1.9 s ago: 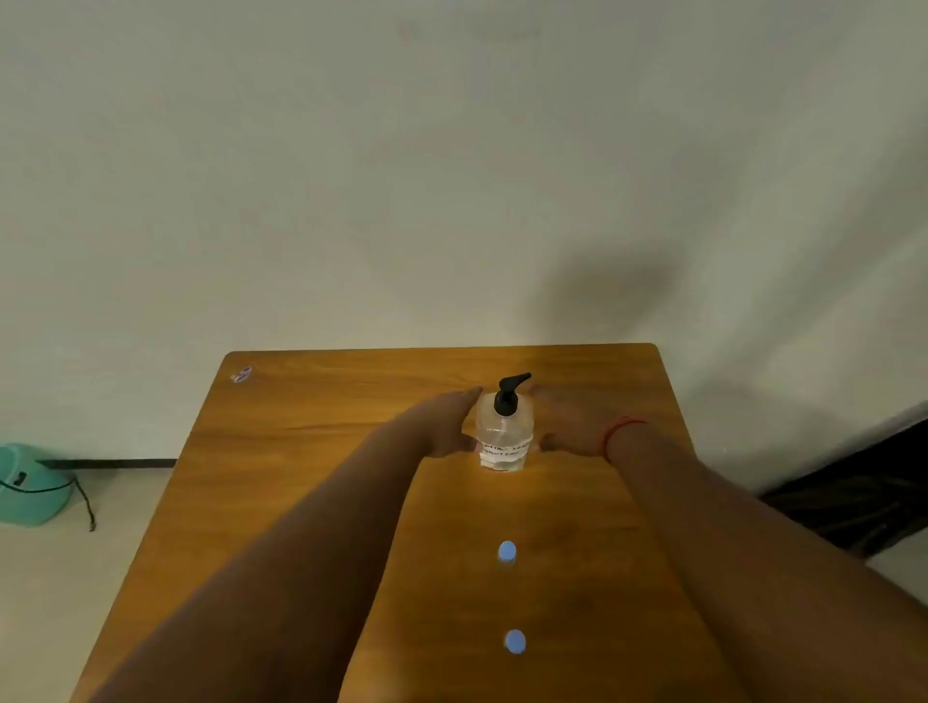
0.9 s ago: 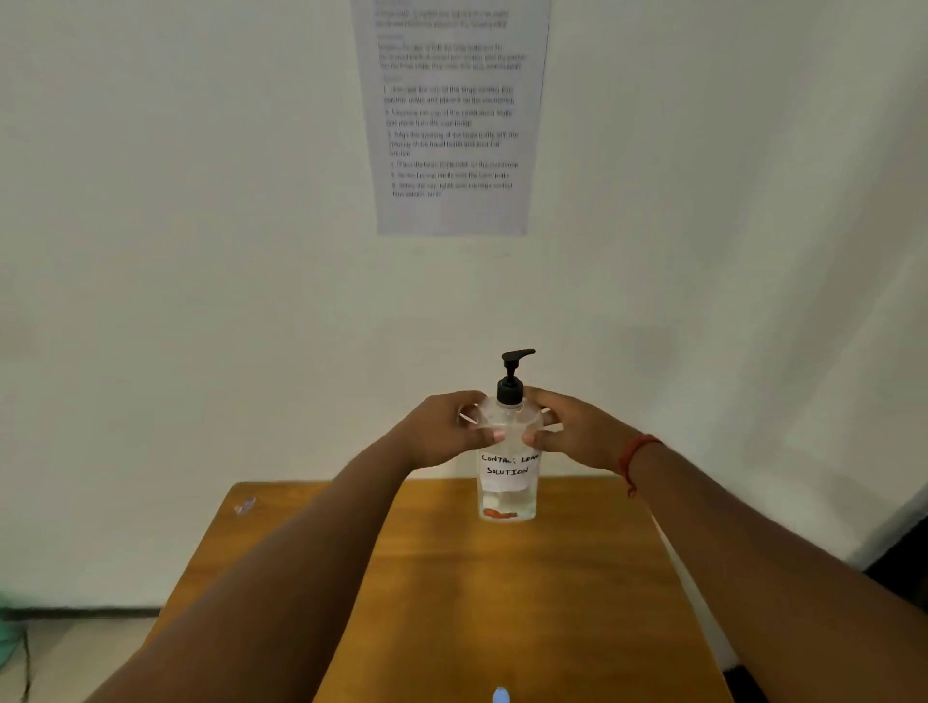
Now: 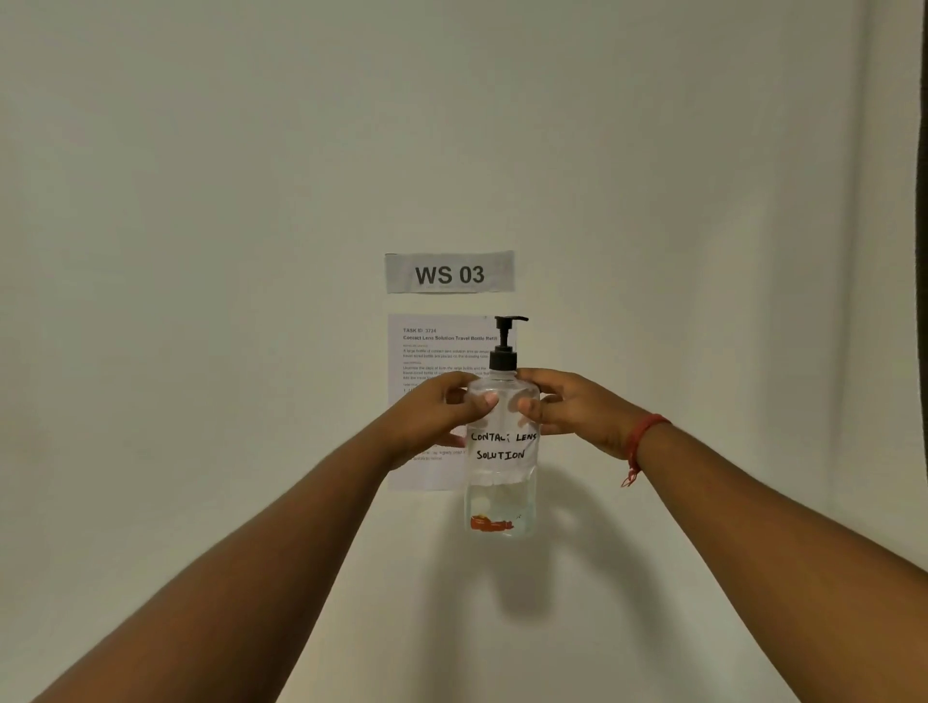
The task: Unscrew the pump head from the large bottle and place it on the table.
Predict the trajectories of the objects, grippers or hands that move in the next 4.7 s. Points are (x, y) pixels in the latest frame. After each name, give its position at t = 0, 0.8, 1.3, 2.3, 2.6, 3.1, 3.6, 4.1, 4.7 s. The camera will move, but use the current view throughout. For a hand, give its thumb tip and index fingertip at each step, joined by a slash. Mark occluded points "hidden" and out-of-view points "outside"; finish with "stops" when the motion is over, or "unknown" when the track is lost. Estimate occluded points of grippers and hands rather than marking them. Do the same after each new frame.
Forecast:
black pump head with tube: (505, 344) (501, 321) stops
left hand: (497, 396)/(491, 385) (499, 373)/(494, 369) (500, 375)/(493, 369) stops
right hand: (512, 400)/(503, 372) (489, 332)/(491, 329) (494, 329)/(488, 329) (495, 333)/(501, 324) (505, 328)/(496, 320) (510, 328)/(494, 318) (504, 332)/(494, 323) (506, 333)/(492, 325) (498, 334)/(502, 327)

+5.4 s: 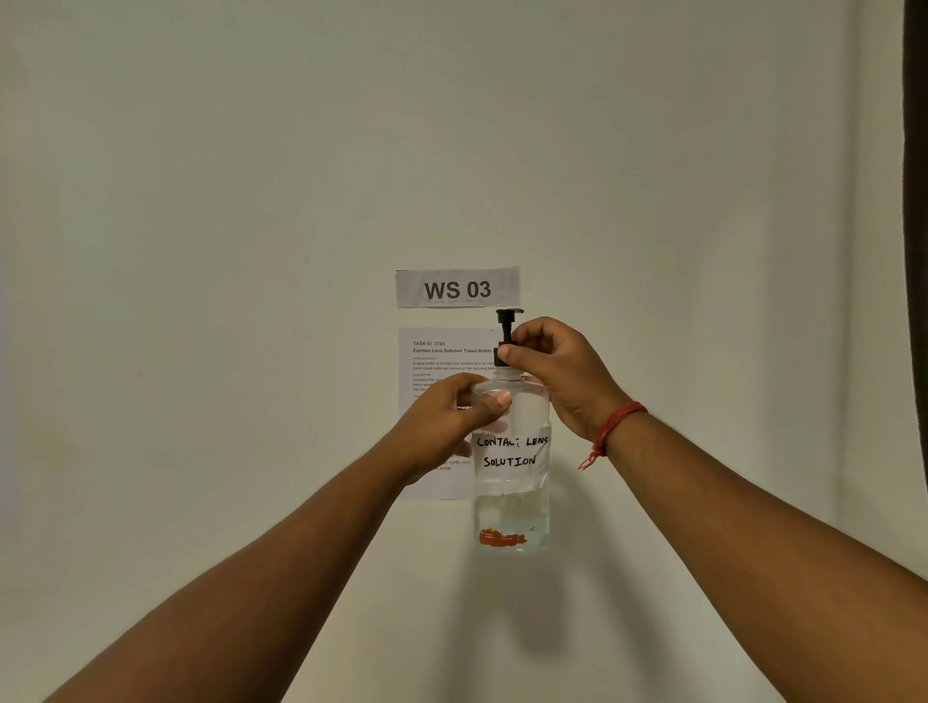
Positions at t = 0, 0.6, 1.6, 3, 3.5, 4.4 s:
large clear labelled bottle: (512, 464) (510, 465) (508, 469) (507, 492) (488, 506) (480, 689)
black pump head with tube: (508, 336) (508, 337) (507, 342) (531, 302) (607, 221) (581, 636)
left hand: (507, 391)/(499, 384) (509, 393)/(499, 388) (509, 399)/(497, 391) (507, 420)/(495, 410) (492, 446)/(478, 433) (475, 624)/(466, 589)
right hand: (501, 351)/(510, 343) (509, 351)/(504, 343) (508, 356)/(498, 346) (523, 313)/(524, 305) (597, 231)/(600, 229) (578, 623)/(586, 619)

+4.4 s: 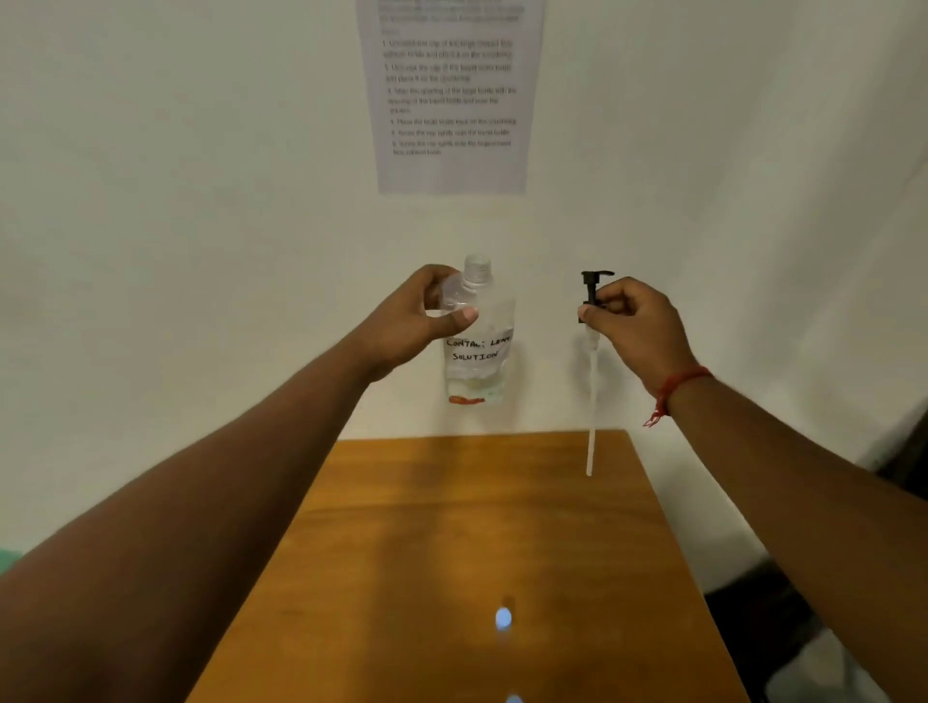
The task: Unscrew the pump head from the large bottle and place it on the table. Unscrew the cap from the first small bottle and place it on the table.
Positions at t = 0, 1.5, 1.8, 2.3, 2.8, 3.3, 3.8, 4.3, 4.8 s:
large clear labelled bottle: (477, 338) (520, 514) (514, 517) (509, 522) (501, 533) (501, 533) (501, 533) hidden hidden
black pump head with tube: (592, 307) (584, 579) (583, 583) (580, 586) (589, 636) (589, 636) (589, 636) hidden hidden
small clear bottle: (503, 632) (503, 632) (503, 632) (503, 632) (503, 632) (508, 590) (523, 370) outside outside
small blue cap: (503, 618) (503, 618) (503, 618) (503, 618) (503, 618) (511, 568) (527, 329) outside outside
left hand: (473, 309)/(463, 280) (503, 516)/(493, 474) (499, 519)/(488, 477) (500, 528)/(472, 475) (461, 586)/(455, 560) (491, 570)/(509, 564) (517, 352)/(533, 342) outside outside
right hand: (581, 309)/(590, 307) (578, 583)/(588, 576) (577, 586)/(589, 579) (580, 576)/(598, 566) (503, 639)/(500, 611) (501, 582)/(509, 568) (512, 339)/(532, 329) outside outside

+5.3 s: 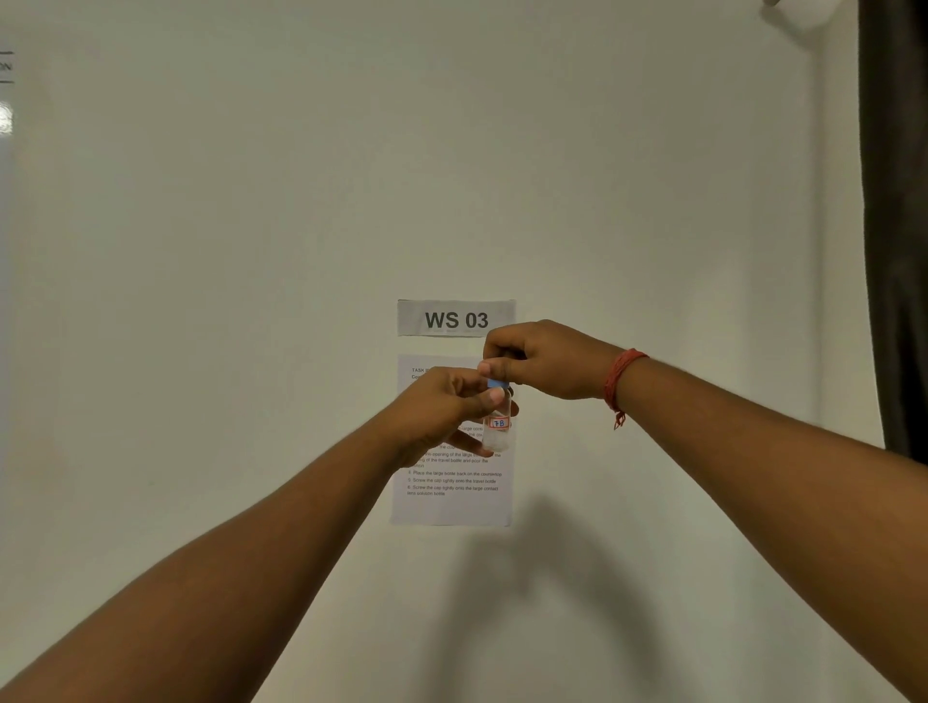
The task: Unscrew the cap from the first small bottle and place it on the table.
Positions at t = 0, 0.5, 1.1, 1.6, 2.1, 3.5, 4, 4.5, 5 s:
small clear bottle: (497, 425) (494, 423) (489, 431) (487, 432) (488, 436) (489, 438) stops
left hand: (500, 391)/(513, 396) (496, 390)/(510, 399) (492, 397)/(503, 402) (491, 398)/(502, 404) (492, 403)/(504, 409) (493, 407)/(505, 412) stops
right hand: (481, 362)/(494, 374) (485, 362)/(488, 372) (482, 370)/(479, 372) (482, 372)/(475, 372) (482, 377)/(475, 378) (484, 378)/(470, 379) (479, 380)/(464, 375) (475, 376)/(473, 371) (496, 380)/(479, 380)

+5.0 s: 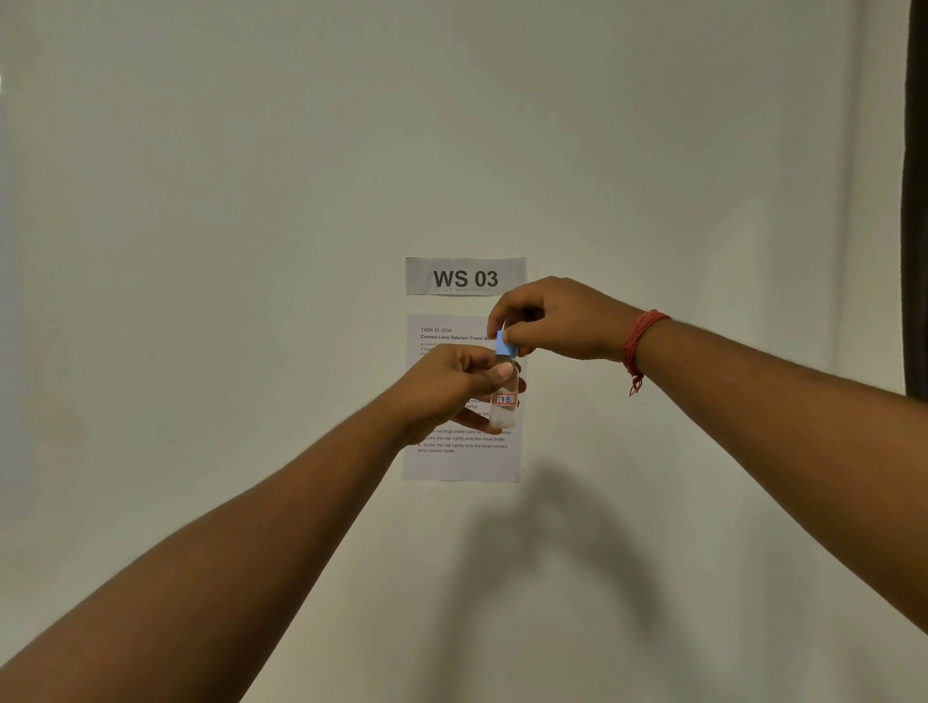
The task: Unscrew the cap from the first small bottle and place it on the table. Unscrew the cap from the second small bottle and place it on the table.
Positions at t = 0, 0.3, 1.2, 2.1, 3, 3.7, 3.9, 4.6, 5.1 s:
small clear bottle: (505, 399) (508, 404) (509, 649) outside outside stops
small blue cap: (506, 344) (514, 337) (544, 598) outside outside stops
left hand: (508, 365)/(520, 371) (512, 371)/(522, 380) (514, 642)/(522, 635) outside outside outside outside outside outside
right hand: (509, 334)/(491, 334) (520, 329)/(504, 329) (546, 599)/(535, 591) outside outside outside outside outside outside

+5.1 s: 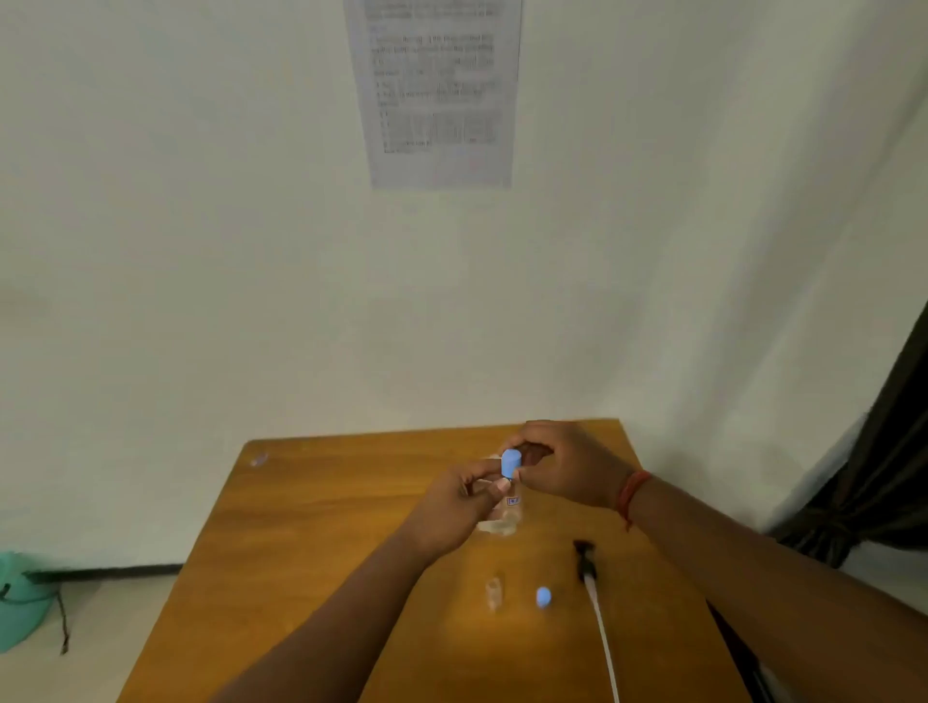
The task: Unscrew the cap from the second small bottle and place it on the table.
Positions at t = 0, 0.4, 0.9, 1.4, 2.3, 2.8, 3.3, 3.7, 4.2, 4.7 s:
small clear bottle: (510, 502) (509, 295) outside outside outside outside outside outside outside outside
small blue cap: (510, 462) (512, 238) outside outside outside outside outside outside outside outside
left hand: (507, 479)/(525, 467) (509, 260)/(525, 262) outside outside outside outside outside outside outside outside
right hand: (519, 469)/(504, 454) (519, 251)/(503, 238) outside outside outside outside outside outside outside outside

